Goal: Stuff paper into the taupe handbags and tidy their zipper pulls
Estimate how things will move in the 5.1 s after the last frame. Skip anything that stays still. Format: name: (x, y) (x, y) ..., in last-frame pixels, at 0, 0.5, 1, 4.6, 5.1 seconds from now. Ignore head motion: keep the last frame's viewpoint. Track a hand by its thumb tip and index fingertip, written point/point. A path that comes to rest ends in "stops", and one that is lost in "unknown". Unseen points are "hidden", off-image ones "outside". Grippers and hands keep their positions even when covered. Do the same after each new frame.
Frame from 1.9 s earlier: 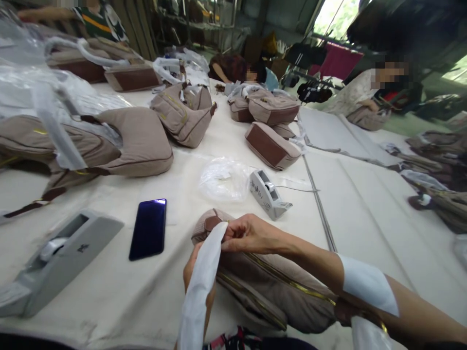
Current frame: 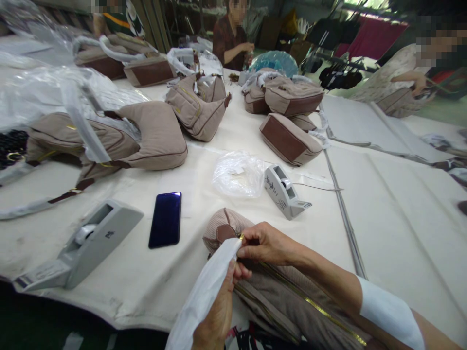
taupe handbag with white-wrapped strap: (281, 296) (283, 297) (277, 296) (238, 271) (236, 257)
left hand: (236, 259)/(237, 264) (236, 260)/(236, 263) (239, 264)/(238, 262) (196, 254)/(193, 240) unknown
right hand: (236, 255)/(238, 260) (232, 254)/(235, 254) (238, 245)/(236, 260) unknown

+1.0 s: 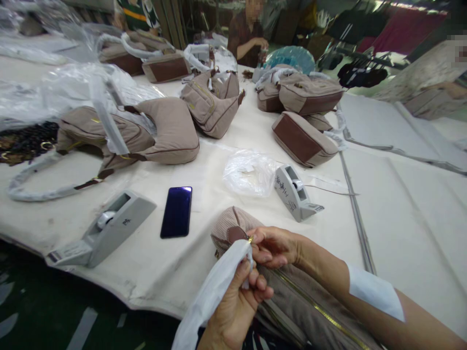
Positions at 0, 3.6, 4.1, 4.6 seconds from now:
taupe handbag with white-wrapped strap: (288, 297) (246, 268) (245, 254) (243, 242)
left hand: (250, 261)/(248, 258) (206, 247)/(203, 234) unknown

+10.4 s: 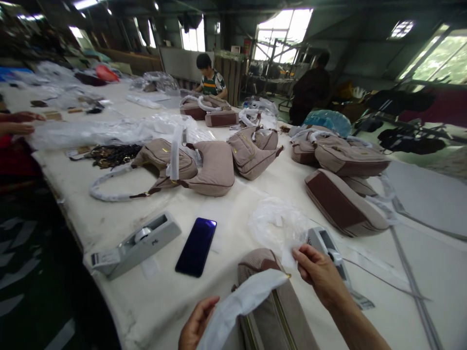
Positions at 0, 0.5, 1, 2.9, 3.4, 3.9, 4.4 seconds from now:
taupe handbag with white-wrapped strap: (271, 311) outside (270, 331) (264, 333) (265, 330) (255, 325) (257, 323)
small white tissue paper piece: (290, 255) (244, 341) hidden (241, 297) (238, 288) (227, 291) (230, 285)
left hand: (218, 305)/(219, 302) (229, 332)/(229, 340) (200, 324)/(205, 324) (242, 292)/(246, 291) (240, 293)/(237, 272) (229, 300)/(233, 296) (230, 289)/(234, 289)
right hand: (295, 248)/(296, 257) (252, 341)/(237, 320) (233, 287)/(234, 288) unknown

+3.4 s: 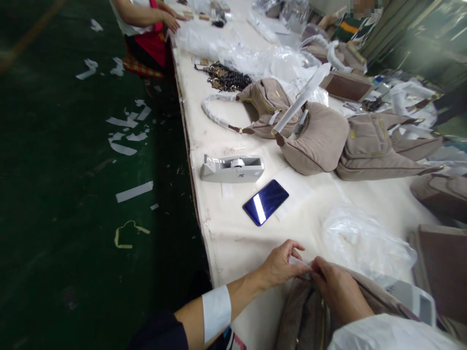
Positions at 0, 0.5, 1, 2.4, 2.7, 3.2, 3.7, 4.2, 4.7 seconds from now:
taupe handbag with white-wrapped strap: (321, 317) (312, 305) (319, 307) (324, 315) (326, 317) (340, 332) (345, 339) outside outside
small white tissue paper piece: (301, 263) (287, 256) (294, 256) (303, 267) (303, 268) (310, 278) (309, 280) (313, 284) (315, 286)
left hand: (311, 272)/(305, 251) (295, 267)/(295, 266) (299, 261)/(299, 262) (309, 273)/(312, 270) (304, 274)/(313, 271) (310, 281)/(314, 278) (314, 283)/(307, 282) (313, 286)/(305, 289) (317, 288)/(306, 290)
right hand: (315, 271)/(314, 277) (304, 267)/(294, 250) (304, 264)/(297, 263) (316, 270)/(312, 276) (321, 278)/(312, 278) (326, 294)/(319, 291) (324, 291)/(316, 291) outside outside

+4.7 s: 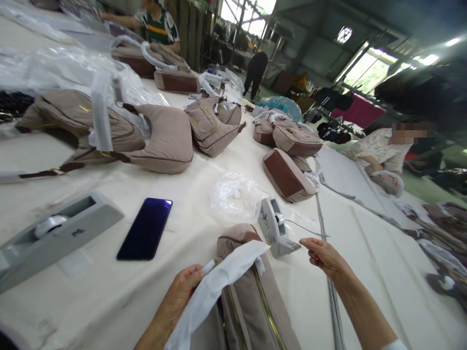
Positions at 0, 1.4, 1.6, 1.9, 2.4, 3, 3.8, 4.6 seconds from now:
taupe handbag with white-wrapped strap: (252, 297) (250, 304) (240, 295) (230, 304) (239, 307) (240, 304) (230, 305) (235, 302)
small white tissue paper piece: (209, 266) (215, 266) (212, 279) (203, 296) (208, 291) (210, 291) (200, 283) (197, 293)
left hand: (207, 269)/(207, 276) (214, 270)/(215, 276) (212, 283)/(213, 291) (202, 300)/(204, 301) (205, 298)/(205, 302) (207, 299)/(209, 301) (198, 303)/(205, 290) (198, 286)/(202, 285)
right hand: (299, 241)/(301, 245) (277, 294)/(279, 302) (208, 314)/(218, 324) (203, 308)/(215, 317) (211, 291)/(221, 306) (216, 294)/(221, 306) (197, 278)/(196, 289) (218, 299)/(216, 300)

